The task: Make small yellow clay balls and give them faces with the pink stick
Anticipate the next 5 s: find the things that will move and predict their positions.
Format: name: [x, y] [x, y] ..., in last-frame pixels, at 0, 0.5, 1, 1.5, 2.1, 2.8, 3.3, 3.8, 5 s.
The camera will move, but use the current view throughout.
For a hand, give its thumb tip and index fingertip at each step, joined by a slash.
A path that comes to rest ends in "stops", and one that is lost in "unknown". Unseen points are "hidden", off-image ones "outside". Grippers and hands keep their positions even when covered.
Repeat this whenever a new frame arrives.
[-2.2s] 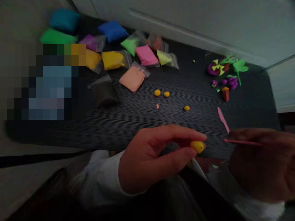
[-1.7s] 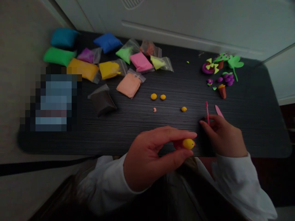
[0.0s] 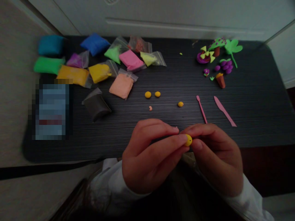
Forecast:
yellow clay ball with a face: [188, 141] [185, 140] [170, 131] [171, 119] [169, 117] stops
left hand: [182, 147]/[187, 140] [183, 146]/[188, 136] [174, 142]/[175, 129] [171, 124]/[174, 118] [168, 121]/[168, 116] [169, 122]/[169, 115] [182, 140]/[190, 137] [177, 141]/[186, 139] [183, 141]/[185, 144]
right hand: [191, 144]/[189, 136] [189, 143]/[188, 135] [204, 128]/[201, 119] [193, 122]/[191, 117] [186, 119]/[185, 117] [196, 121]/[195, 116] [191, 140]/[190, 140] [188, 141]/[182, 138] [189, 144]/[185, 140]

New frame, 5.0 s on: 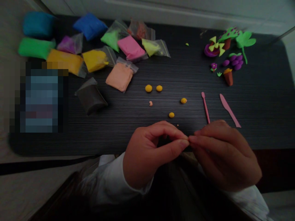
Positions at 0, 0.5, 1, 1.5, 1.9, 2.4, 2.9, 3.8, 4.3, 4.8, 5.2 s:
left hand: [186, 142]/[189, 145] [184, 140]/[189, 141] [186, 138]/[187, 141] [186, 140]/[185, 143] [178, 133]/[179, 134] [170, 125]/[170, 125] [180, 134]/[181, 133] [179, 133]/[190, 133] [183, 138]/[185, 136] [179, 133]/[175, 136] [165, 120]/[168, 122]
right hand: [192, 145]/[190, 142] [194, 144]/[194, 139] [190, 143]/[187, 137] [194, 143]/[194, 139] [190, 115]/[189, 112] [190, 114]/[190, 113] [189, 140]/[185, 134] [185, 136]/[184, 130] [185, 138]/[185, 133] [188, 144]/[189, 135] [192, 131]/[191, 122]

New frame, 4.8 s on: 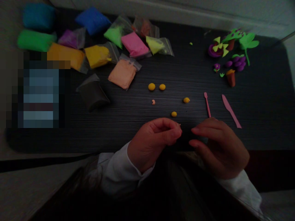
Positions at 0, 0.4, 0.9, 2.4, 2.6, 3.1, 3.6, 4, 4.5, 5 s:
left hand: [183, 132]/[179, 135] [170, 119]/[172, 121] [170, 119]/[174, 119] [171, 118]/[173, 119] [170, 118]/[173, 119] [172, 119]/[173, 119] [171, 119]/[171, 118] [166, 118]/[168, 118] [153, 115]/[153, 113] [106, 108]/[111, 105]
right hand: [191, 143]/[193, 134] [194, 130]/[194, 122] [196, 128]/[194, 121] [199, 126]/[194, 121] stops

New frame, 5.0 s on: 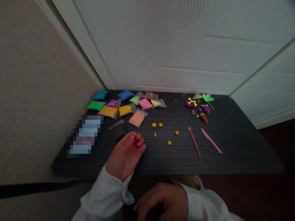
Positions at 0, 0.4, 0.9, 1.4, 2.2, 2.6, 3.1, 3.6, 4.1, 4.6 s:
yellow clay ball with a face: [169, 143] [169, 143] [169, 143] [169, 143] [169, 143] [169, 143] [169, 143] [169, 143] [172, 144] [181, 148]
left hand: [135, 137]/[136, 136] [123, 161]/[126, 157] outside [165, 186]/[173, 201] [168, 145]/[171, 150] [170, 144]/[173, 148] [174, 147]/[177, 153] [169, 147]/[169, 140] [172, 146]/[172, 142] [181, 153]/[181, 148]
right hand: outside [163, 201]/[157, 185] outside/[189, 219] [194, 214]/[192, 203] [180, 161]/[176, 148] [177, 155]/[174, 145] [180, 156]/[176, 149] [183, 151]/[182, 147] [185, 151]/[183, 146] [186, 155]/[186, 147]

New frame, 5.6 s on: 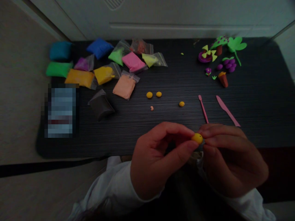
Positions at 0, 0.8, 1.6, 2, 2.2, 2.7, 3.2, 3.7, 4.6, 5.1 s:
yellow clay ball with a face: [197, 139] [195, 141] [188, 139] [185, 136] [178, 129] [172, 118] [172, 118] [174, 116] [171, 115] [171, 115]
left hand: [197, 145]/[198, 136] [195, 148]/[195, 140] [187, 140]/[188, 135] [185, 138]/[185, 130] [177, 130]/[178, 124] [173, 124]/[172, 116] [171, 122]/[172, 117] [172, 120]/[174, 115] [170, 118]/[170, 114] [169, 118]/[169, 113]
right hand: [203, 148]/[207, 142] [200, 148]/[201, 141] [194, 150]/[198, 139] [189, 146]/[189, 139] [197, 137]/[197, 133] [206, 126]/[205, 126] [203, 126]/[204, 124] [204, 128]/[204, 127] [203, 127]/[203, 126] [199, 128]/[200, 125]

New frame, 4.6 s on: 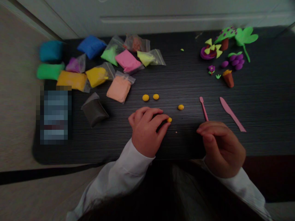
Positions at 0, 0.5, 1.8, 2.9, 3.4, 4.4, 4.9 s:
left hand: [168, 122]/[168, 118] [167, 123]/[167, 117] [184, 156]/[191, 150] [174, 162]/[187, 156] [171, 160]/[182, 162] [159, 141]/[162, 146] [160, 137]/[165, 139]
right hand: [204, 136]/[203, 136] [200, 136]/[200, 133] [180, 149]/[189, 133] [176, 161]/[192, 129] [175, 165]/[190, 134] [188, 158]/[201, 131] [191, 149]/[200, 128]

